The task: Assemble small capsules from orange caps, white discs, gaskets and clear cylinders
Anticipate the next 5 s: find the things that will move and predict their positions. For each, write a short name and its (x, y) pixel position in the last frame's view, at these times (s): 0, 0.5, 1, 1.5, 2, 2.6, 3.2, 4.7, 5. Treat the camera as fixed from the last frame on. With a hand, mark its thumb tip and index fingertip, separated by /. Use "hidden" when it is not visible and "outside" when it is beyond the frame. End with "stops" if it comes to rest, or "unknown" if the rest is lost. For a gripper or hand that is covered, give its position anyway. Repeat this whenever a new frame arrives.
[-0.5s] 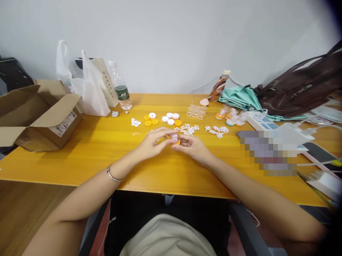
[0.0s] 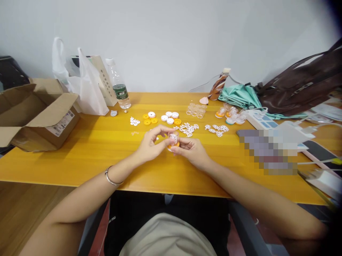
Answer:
left hand: (174, 140)/(174, 133) (174, 144)/(170, 136) (170, 138)/(177, 131) (172, 142)/(179, 134) (171, 143)/(175, 124) (171, 139)/(177, 126) (171, 138)/(177, 123) (172, 144)/(179, 128) (174, 154)/(183, 142)
right hand: (170, 150)/(167, 143) (170, 152)/(167, 145) (174, 149)/(172, 149) (176, 148)/(173, 152) (176, 149)/(173, 151) (177, 149)/(173, 150) stops

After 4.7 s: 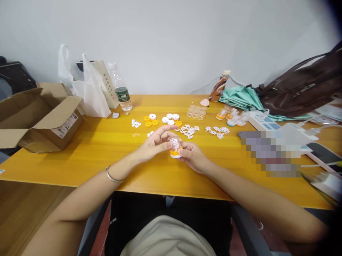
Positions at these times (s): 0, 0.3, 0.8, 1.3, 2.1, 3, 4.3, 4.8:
clear capsule with orange base: (175, 147) (174, 147) (172, 140) (173, 140) (172, 142) (193, 125) (225, 120) (225, 120)
left hand: (172, 146)/(179, 129) (173, 156)/(183, 143) (174, 149)/(177, 144) (176, 150)/(180, 139) (176, 150)/(175, 141) (180, 168)/(180, 141) (160, 185)/(165, 159) (159, 191)/(165, 160)
right hand: (177, 149)/(173, 152) (179, 150)/(173, 152) (178, 144)/(173, 153) (177, 145)/(173, 151) (177, 142)/(172, 146) (188, 126)/(188, 128) (196, 177)/(192, 160) (194, 177)/(191, 159)

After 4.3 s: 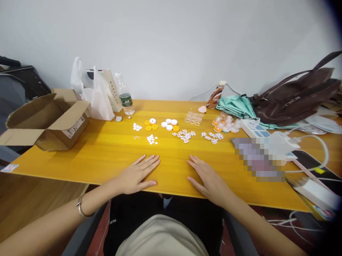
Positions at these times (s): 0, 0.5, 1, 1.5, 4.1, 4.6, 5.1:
small white ring gasket: hidden hidden hidden hidden hidden (136, 124) (157, 142)
left hand: (156, 184)/(162, 161) (155, 189)/(162, 161) (152, 196)/(162, 163) (152, 195)/(161, 163) (130, 119)/(131, 118) (137, 123)/(137, 124) (158, 143)/(160, 146)

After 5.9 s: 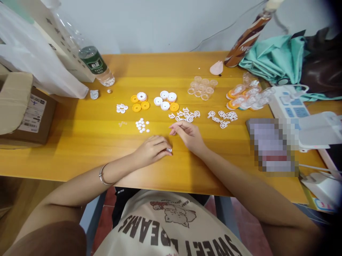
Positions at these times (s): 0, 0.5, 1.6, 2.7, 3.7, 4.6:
orange round cap: (137, 107) (137, 107) (167, 147) (165, 144) (164, 143) (166, 142)
left hand: (171, 154)/(171, 151) (168, 152)/(170, 146) (166, 153)/(170, 145) (120, 118)/(122, 118) (120, 123)/(118, 124) (162, 144)/(162, 144)
right hand: (173, 126)/(170, 129) (169, 133)/(167, 137) (171, 132)/(168, 136) (169, 149)/(164, 141) (168, 147)/(164, 139) (169, 144)/(168, 143)

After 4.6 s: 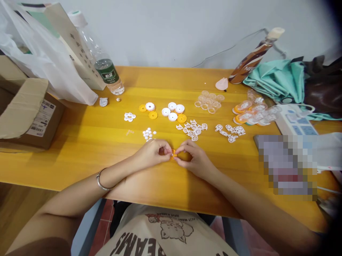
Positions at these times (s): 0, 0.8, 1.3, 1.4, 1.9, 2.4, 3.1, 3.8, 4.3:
right hand: (176, 157)/(175, 155) (176, 155)/(177, 155) (180, 159)/(176, 153) (179, 158)/(176, 153) (177, 158)/(174, 153) (177, 159)/(175, 150) stops

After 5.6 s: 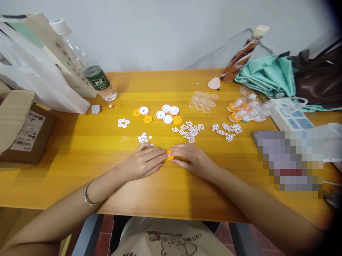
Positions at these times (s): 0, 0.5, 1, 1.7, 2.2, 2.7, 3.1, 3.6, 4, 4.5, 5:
orange round cap: (169, 155) (169, 155) (169, 155) (170, 154) (168, 152) (167, 152) (164, 147) stops
small white disc: hidden hidden hidden hidden (142, 133) (142, 136) (151, 141) (163, 147) stops
left hand: (160, 164)/(169, 156) (161, 164)/(170, 156) (161, 164)/(170, 157) (160, 165)/(170, 158) (138, 136)/(143, 133) (142, 136)/(143, 136) (156, 150)/(158, 149) (158, 152)/(162, 150) (144, 136)/(148, 133) (143, 134)/(147, 134) (147, 138)/(148, 137)
right hand: (174, 159)/(169, 157) (174, 159)/(170, 157) (174, 159)/(171, 158) (174, 159)/(172, 160) (174, 157)/(170, 150) (170, 156)/(166, 147) (165, 151)/(161, 143) (166, 152)/(163, 142) (167, 152)/(162, 140) (167, 150)/(163, 141) (168, 151)/(165, 137)

